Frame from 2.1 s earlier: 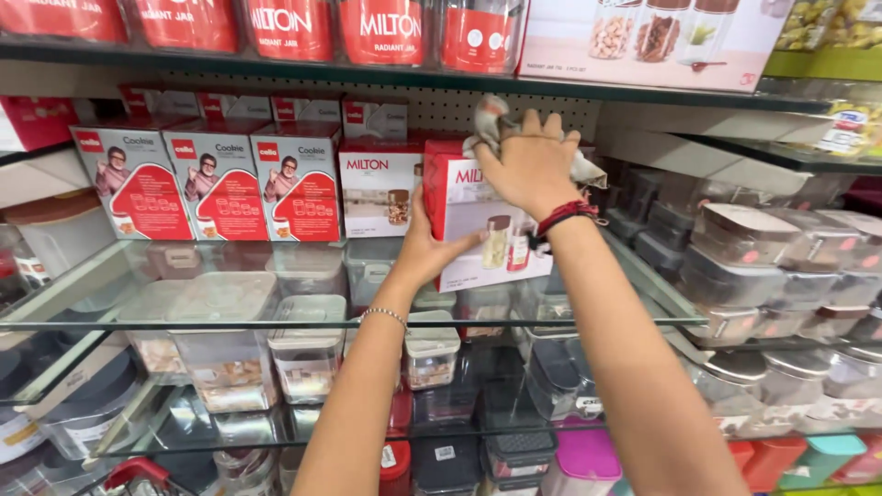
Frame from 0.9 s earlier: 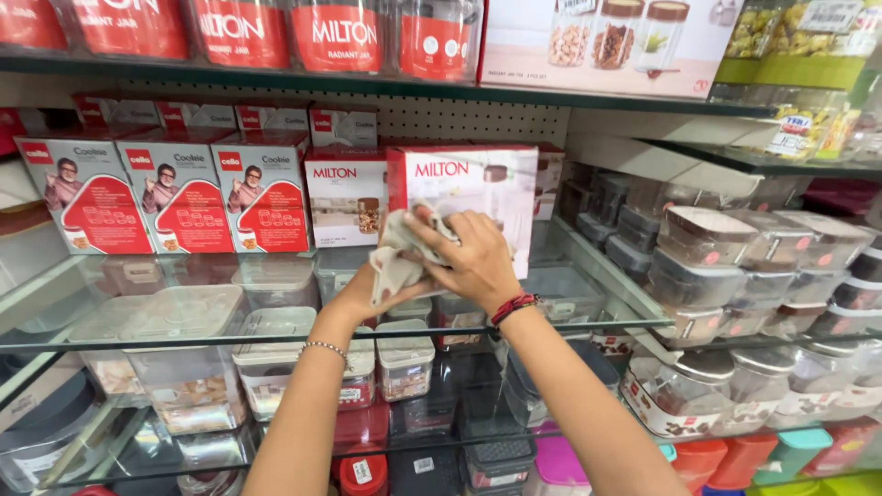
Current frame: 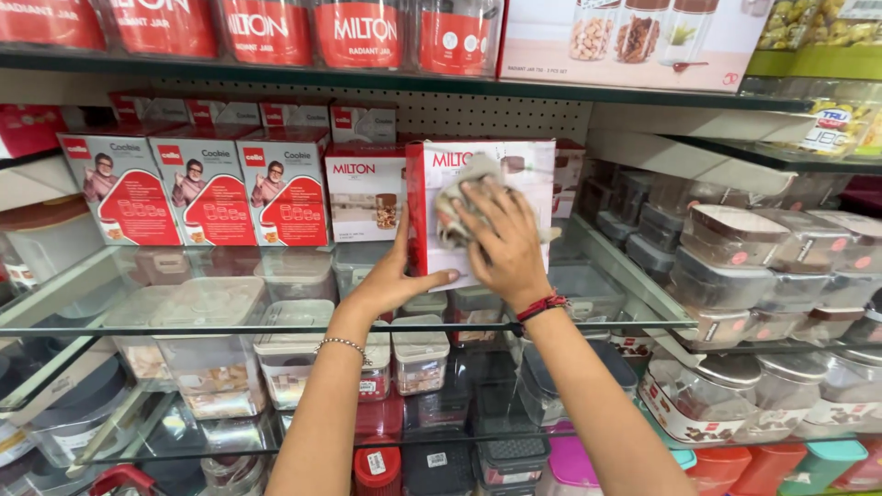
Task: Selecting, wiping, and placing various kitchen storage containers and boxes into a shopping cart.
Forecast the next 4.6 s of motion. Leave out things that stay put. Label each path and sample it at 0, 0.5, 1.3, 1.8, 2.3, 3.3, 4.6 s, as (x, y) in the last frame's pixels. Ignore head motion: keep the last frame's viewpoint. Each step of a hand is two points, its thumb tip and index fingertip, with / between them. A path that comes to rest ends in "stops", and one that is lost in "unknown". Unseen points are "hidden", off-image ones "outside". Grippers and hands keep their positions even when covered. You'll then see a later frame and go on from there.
grey-white cleaning cloth: (471, 201) (458, 238) (593, 215) (601, 198) (502, 218) (471, 204) (584, 220)
lavender and red Milton jar box: (482, 214) (471, 202) (483, 205) (499, 205) (428, 231) (428, 246) (555, 196)
left hand: (453, 279)/(400, 202) (439, 255)/(394, 211) (442, 263)/(399, 208) (411, 238)/(418, 234) (389, 209)/(367, 151) (378, 168)/(404, 156) (523, 270)/(493, 193)
right hand: (474, 242)/(452, 206) (461, 262)/(458, 230) (623, 210)/(613, 204) (603, 202)/(580, 179) (492, 236)/(512, 180) (455, 227)/(474, 195) (555, 222)/(618, 204)

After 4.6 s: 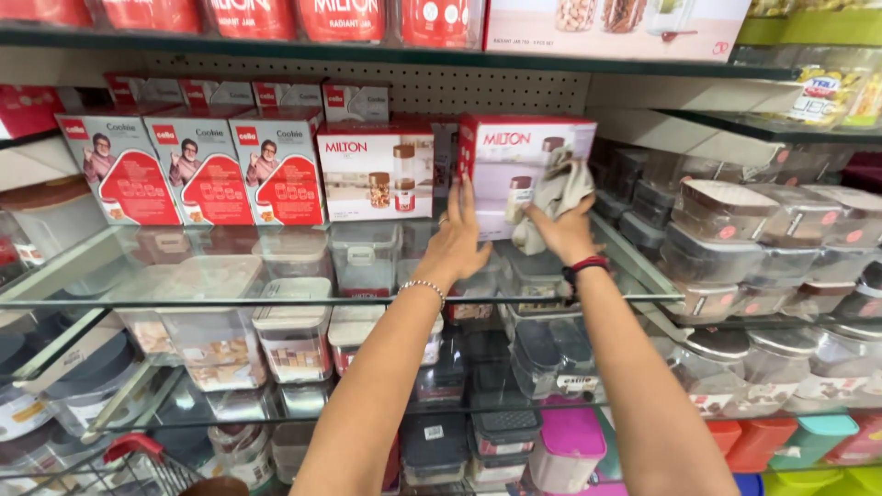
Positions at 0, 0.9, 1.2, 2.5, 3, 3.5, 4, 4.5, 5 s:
grey-white cleaning cloth: (555, 201) (532, 197) (529, 200) (530, 197) (526, 198) (496, 230) (141, 406) outside outside
lavender and red Milton jar box: (525, 176) (497, 167) (495, 165) (480, 157) stops
left hand: (492, 250)/(462, 175) (443, 212)/(428, 190) (451, 225)/(434, 181) (418, 218)/(353, 179) (426, 228)/(383, 184) (413, 247)/(376, 227) (153, 488)/(118, 473) outside outside
right hand: (525, 202)/(591, 184) (509, 206)/(524, 197) (508, 208)/(539, 189) (512, 207)/(538, 197) (508, 208)/(545, 192) (500, 231)/(518, 210) (150, 390)/(169, 369) outside outside

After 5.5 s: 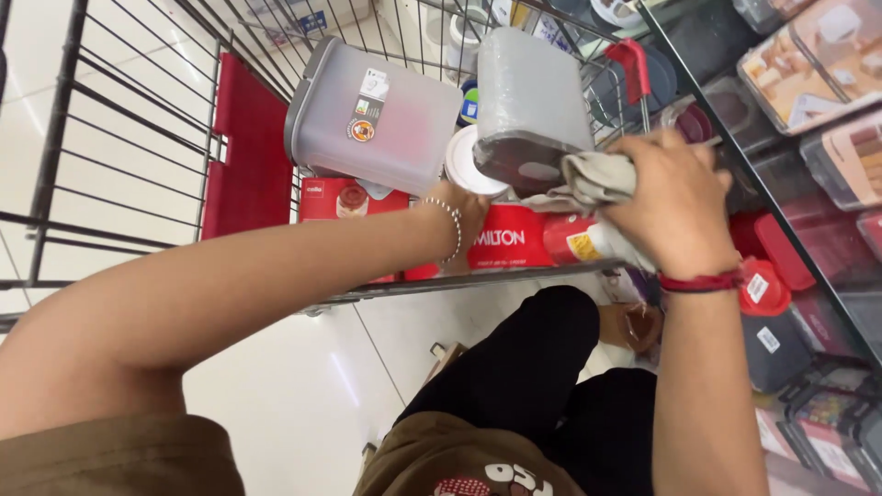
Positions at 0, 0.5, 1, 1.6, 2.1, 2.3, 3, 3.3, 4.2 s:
grey-white cleaning cloth: (599, 190) (561, 239) outside outside outside outside hidden outside outside
red and white Milton jar box: (489, 241) (468, 151) outside outside outside outside outside outside outside
left hand: (448, 271)/(468, 204) (463, 150)/(485, 22) outside outside outside outside outside outside outside
right hand: (601, 224)/(608, 161) (559, 211)/(555, 163) unknown

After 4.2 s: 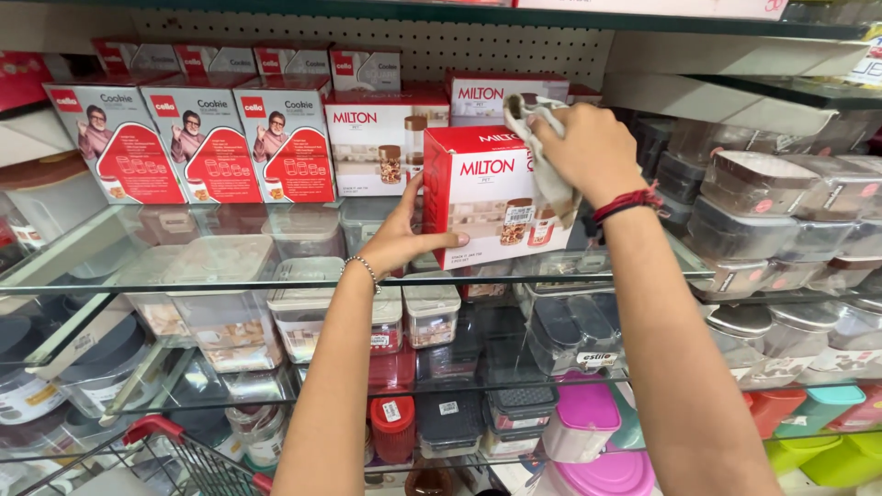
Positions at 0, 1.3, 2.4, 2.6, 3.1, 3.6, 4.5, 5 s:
grey-white cleaning cloth: (543, 149) (535, 179) (506, 117) (496, 165) (436, 202) (488, 186) (541, 205) (514, 250)
red and white Milton jar box: (499, 197) (453, 165) (448, 181) (440, 187) (464, 187) (453, 185) (457, 185) (462, 164)
left hand: (461, 243)/(424, 172) (403, 191)/(389, 167) (413, 215)/(388, 160) (389, 187)/(414, 192) (428, 217)/(391, 166) (428, 207)/(390, 168) (408, 200)/(379, 175) (400, 185)/(371, 139)
right hand: (533, 122)/(550, 127) (535, 174)/(542, 145) (491, 123)/(509, 116) (475, 167)/(500, 124) (423, 200)/(432, 168) (492, 196)/(509, 149) (552, 174)/(542, 187) (574, 182)/(545, 153)

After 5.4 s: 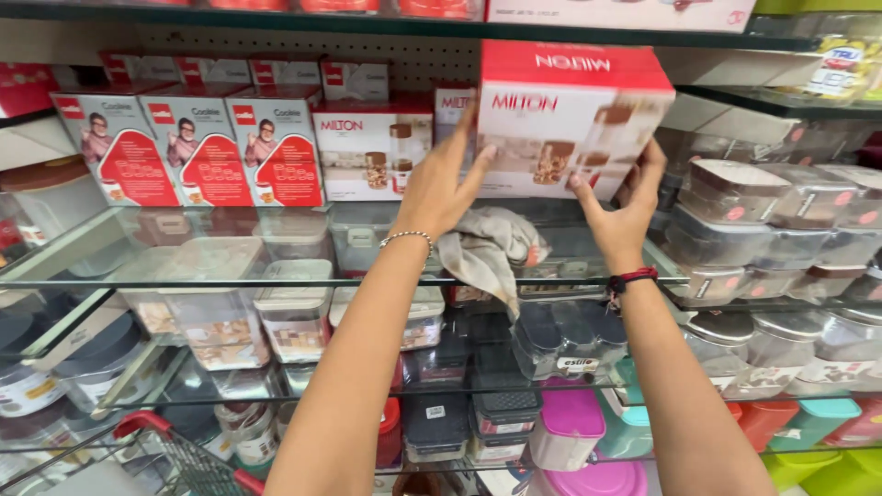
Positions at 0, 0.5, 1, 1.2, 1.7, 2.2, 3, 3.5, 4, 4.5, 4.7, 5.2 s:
grey-white cleaning cloth: (489, 251) (489, 251) (511, 247) (512, 246) (511, 245) (509, 240) (102, 459) outside outside outside outside outside
red and white Milton jar box: (568, 121) (612, 160) (609, 165) (612, 163) (593, 157) (503, 170) stops
left hand: (491, 152)/(469, 95) (543, 181)/(527, 147) (547, 212)/(545, 208) (549, 211)/(546, 209) (551, 211)/(549, 208) (480, 173)/(473, 159) outside outside outside outside outside outside
right hand: (574, 180)/(638, 132) (600, 196)/(710, 146) (584, 200)/(675, 147) (589, 205)/(673, 147) (578, 220)/(615, 155) (551, 215)/(559, 167) (130, 463)/(93, 448) outside outside outside outside outside

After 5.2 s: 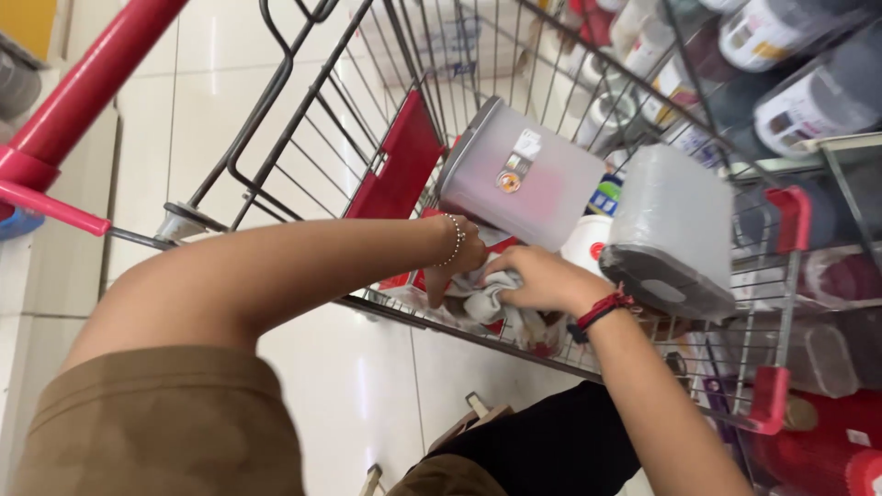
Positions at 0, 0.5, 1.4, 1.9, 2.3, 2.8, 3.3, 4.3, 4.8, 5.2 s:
grey-white cleaning cloth: (489, 296) (647, 210) hidden outside hidden outside hidden outside outside outside
small red and white Cello box: (462, 255) (560, 201) outside outside outside outside outside outside outside outside
left hand: (423, 305)/(460, 263) (504, 218)/(649, 123) unknown
right hand: (504, 300)/(483, 284) (690, 241)/(659, 202) unknown

